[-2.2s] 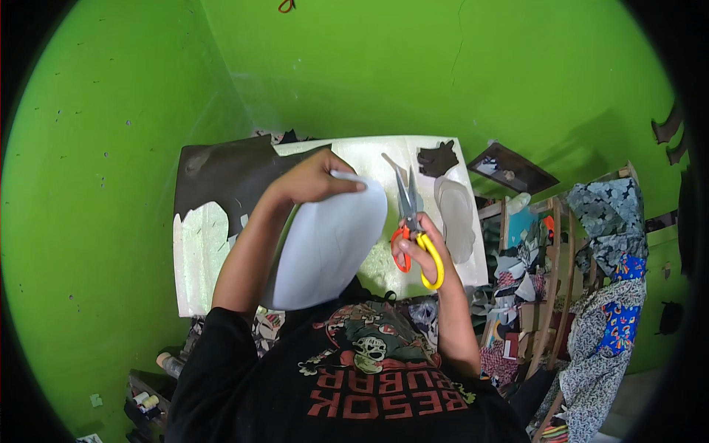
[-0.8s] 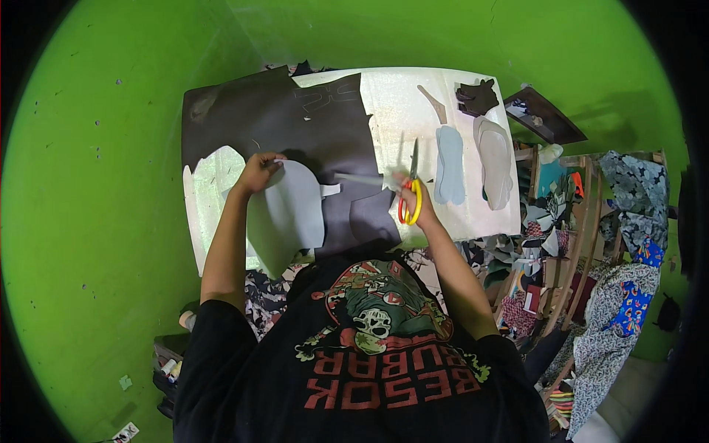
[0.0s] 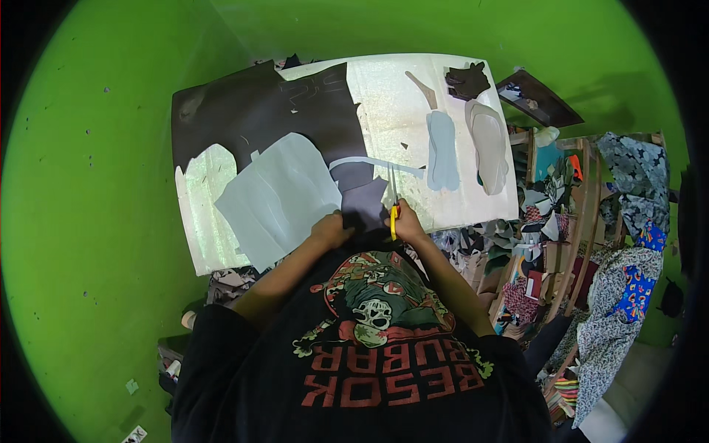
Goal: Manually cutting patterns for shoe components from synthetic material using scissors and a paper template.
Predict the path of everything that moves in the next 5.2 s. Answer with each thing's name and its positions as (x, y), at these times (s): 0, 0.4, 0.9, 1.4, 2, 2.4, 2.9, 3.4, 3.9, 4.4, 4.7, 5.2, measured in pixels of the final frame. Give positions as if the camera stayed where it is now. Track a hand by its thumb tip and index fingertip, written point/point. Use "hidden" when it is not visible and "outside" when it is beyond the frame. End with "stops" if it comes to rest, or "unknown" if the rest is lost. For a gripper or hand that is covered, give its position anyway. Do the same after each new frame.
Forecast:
scissors with yellow and orange handles: (394, 206) (396, 208) (417, 203) (418, 206) (433, 203) (435, 203) (430, 202) (422, 204) (400, 219) (425, 216) (432, 163) (433, 95)
large light blue-grey sheet: (278, 199) (278, 199) (278, 199) (278, 199) (278, 199) (278, 199) (272, 188) (261, 185) stops
rounded dark brown synthetic leather piece: (364, 206) (375, 210) (396, 202) (396, 205) (410, 200) (412, 199) (408, 201) (394, 200) (376, 198) (369, 214) (370, 213) (365, 217)
left hand: (352, 230)/(339, 217) (353, 216)/(346, 209) (330, 237)/(295, 236) (329, 237)/(298, 227) (321, 234)/(302, 225) (315, 242)/(290, 240) (270, 218)/(262, 219) (312, 228)/(309, 227) (359, 205)/(360, 184) (346, 219)/(346, 195) (344, 227)/(339, 207) (342, 231)/(338, 207)
right hand: (387, 221)/(394, 209) (390, 219)/(393, 208) (404, 214)/(410, 204) (404, 216)/(410, 207) (418, 211)/(423, 202) (421, 211)/(427, 201) (417, 212)/(425, 205) (405, 211)/(414, 207) (388, 230)/(393, 221) (410, 218)/(418, 216) (423, 166)/(430, 164) (431, 101)/(441, 95)

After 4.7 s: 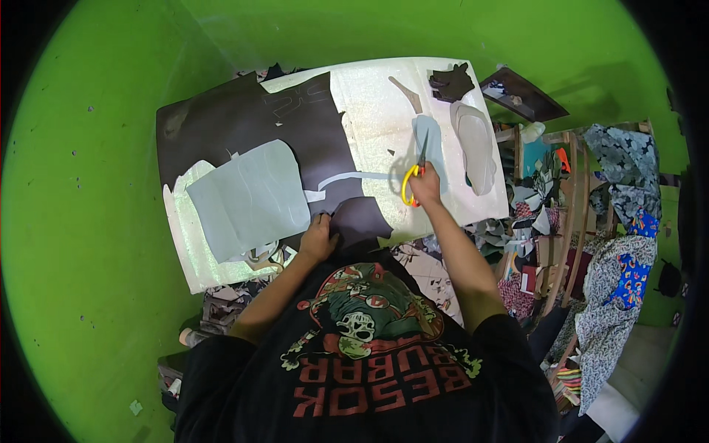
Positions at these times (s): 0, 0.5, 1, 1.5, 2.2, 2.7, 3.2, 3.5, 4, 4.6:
scissors with yellow and orange handles: (419, 168) (417, 100) (416, 93) (396, 122) (398, 187) (404, 200) (390, 230) (402, 235) (401, 217) (400, 230)
boomerang-shaped paper template: (412, 96) (412, 96) (399, 94) (375, 115) (346, 216) (353, 214) (369, 222) (374, 246) (368, 230) (361, 226)
left hand: (335, 237)/(328, 218) (333, 242)/(328, 219) (327, 236)/(323, 220) (339, 192)/(342, 189) (374, 197)/(364, 211) (361, 204)/(363, 207) (353, 215)/(352, 216) (356, 248)/(355, 246) (350, 235)/(350, 240) (350, 238)/(336, 231)
right hand: (410, 172)/(417, 170) (415, 106)/(425, 99) (411, 103)/(422, 96) (393, 134)/(397, 125) (377, 198)/(386, 187) (390, 215)/(391, 207) (377, 240)/(379, 234) (388, 240)/(389, 236) (389, 227)/(391, 220) (396, 242)/(396, 230)

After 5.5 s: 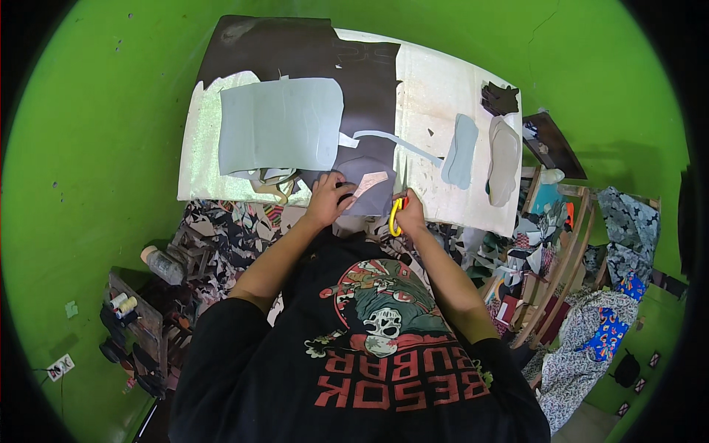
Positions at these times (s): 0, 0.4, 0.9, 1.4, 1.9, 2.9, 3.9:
scissors with yellow and orange handles: (402, 198) (398, 178) (390, 178) (391, 180) (423, 162) (421, 135) (459, 146)
rounded dark brown synthetic leather piece: (367, 183) (367, 183) (367, 183) (364, 187) (379, 167) (436, 117) (449, 114)
boomerang-shaped paper template: (369, 181) (370, 183) (369, 187) (374, 192) (383, 174) (404, 138) (442, 122)
left hand: (351, 203)/(355, 182) (361, 205)/(364, 175) (366, 192)/(359, 155) (374, 194)/(371, 172) (377, 169)/(381, 155) (396, 128)/(403, 123) (431, 138)/(432, 96)
right hand: (395, 207)/(399, 197) (390, 184)/(402, 178) (388, 184)/(396, 172) (383, 189)/(388, 178) (402, 173)/(413, 165) (401, 147)/(408, 139) (451, 148)/(454, 144)

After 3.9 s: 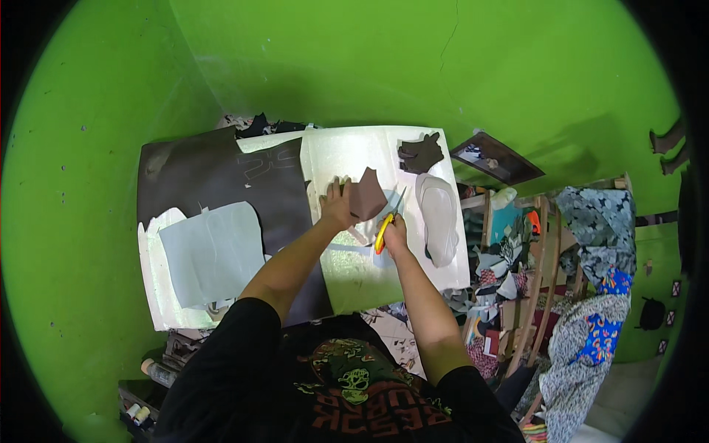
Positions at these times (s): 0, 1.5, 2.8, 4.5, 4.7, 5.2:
scissors with yellow and orange handles: (390, 218) (362, 236) (356, 279) (335, 296) stops
rounded dark brown synthetic leather piece: (367, 196) (307, 213) (298, 200) (291, 200) (293, 195) (277, 196)
boomerang-shaped paper template: (359, 235) (359, 235) (359, 235) (326, 241) (330, 227) (326, 224)
left hand: (357, 222)/(347, 179) (298, 226)/(296, 212) (274, 223)/(276, 212) (290, 220)/(298, 209) (309, 231)/(317, 214) (280, 216)/(300, 204)
right hand: (382, 223)/(384, 217) (355, 248)/(361, 227) (356, 288)/(353, 271) (347, 235)/(351, 231) (335, 219)/(342, 218) (352, 225)/(357, 216)

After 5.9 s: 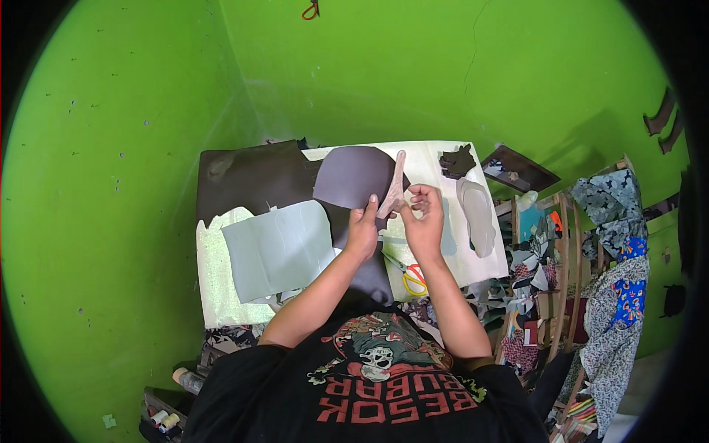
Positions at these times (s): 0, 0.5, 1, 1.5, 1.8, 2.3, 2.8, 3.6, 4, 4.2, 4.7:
rounded dark brown synthetic leather piece: (357, 179) (370, 178) (366, 198) (374, 194) (378, 190) (371, 179) (369, 178) (367, 173) stops
boomerang-shaped paper template: (395, 190) (391, 196) (414, 199) (391, 203) (388, 203) (382, 194) (382, 191) (381, 184) (379, 183) (376, 181) (382, 182)
left hand: (376, 195)/(387, 197) (361, 194)/(381, 193) (372, 207)/(391, 213) (384, 211)/(395, 209) (382, 209)/(387, 205) (372, 198)/(383, 191) (372, 195)/(379, 191) (376, 191)/(379, 185) (378, 191)/(376, 182) (377, 189)/(375, 180) (381, 189)/(381, 182)
right hand: (396, 203)/(402, 191) (389, 212)/(404, 202) (421, 208)/(425, 210) (403, 218)/(405, 214) (403, 220)/(409, 218) (402, 220)/(411, 205) (398, 217)/(410, 205) (403, 211)/(414, 196) (402, 210)/(413, 195) (409, 205)/(411, 194) (406, 202)/(410, 194)

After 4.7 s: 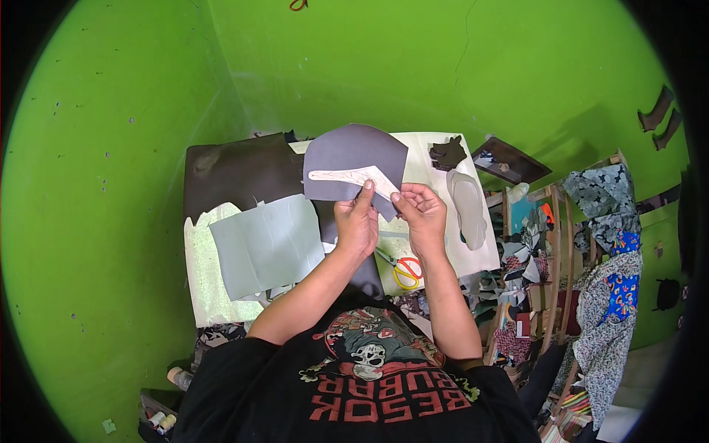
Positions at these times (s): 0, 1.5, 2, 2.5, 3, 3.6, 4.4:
left hand: (370, 183)/(369, 176) (343, 176)/(351, 163) (342, 173)/(352, 163) (337, 173)/(352, 158) (337, 172)/(347, 158) (332, 169)/(339, 161) (357, 185)/(355, 175)
right hand: (395, 195)/(400, 187) (394, 206)/(394, 181) (395, 208)/(398, 186) (394, 210)/(400, 190) (397, 202)/(415, 176) (406, 195)/(408, 179) (394, 199)/(400, 185)

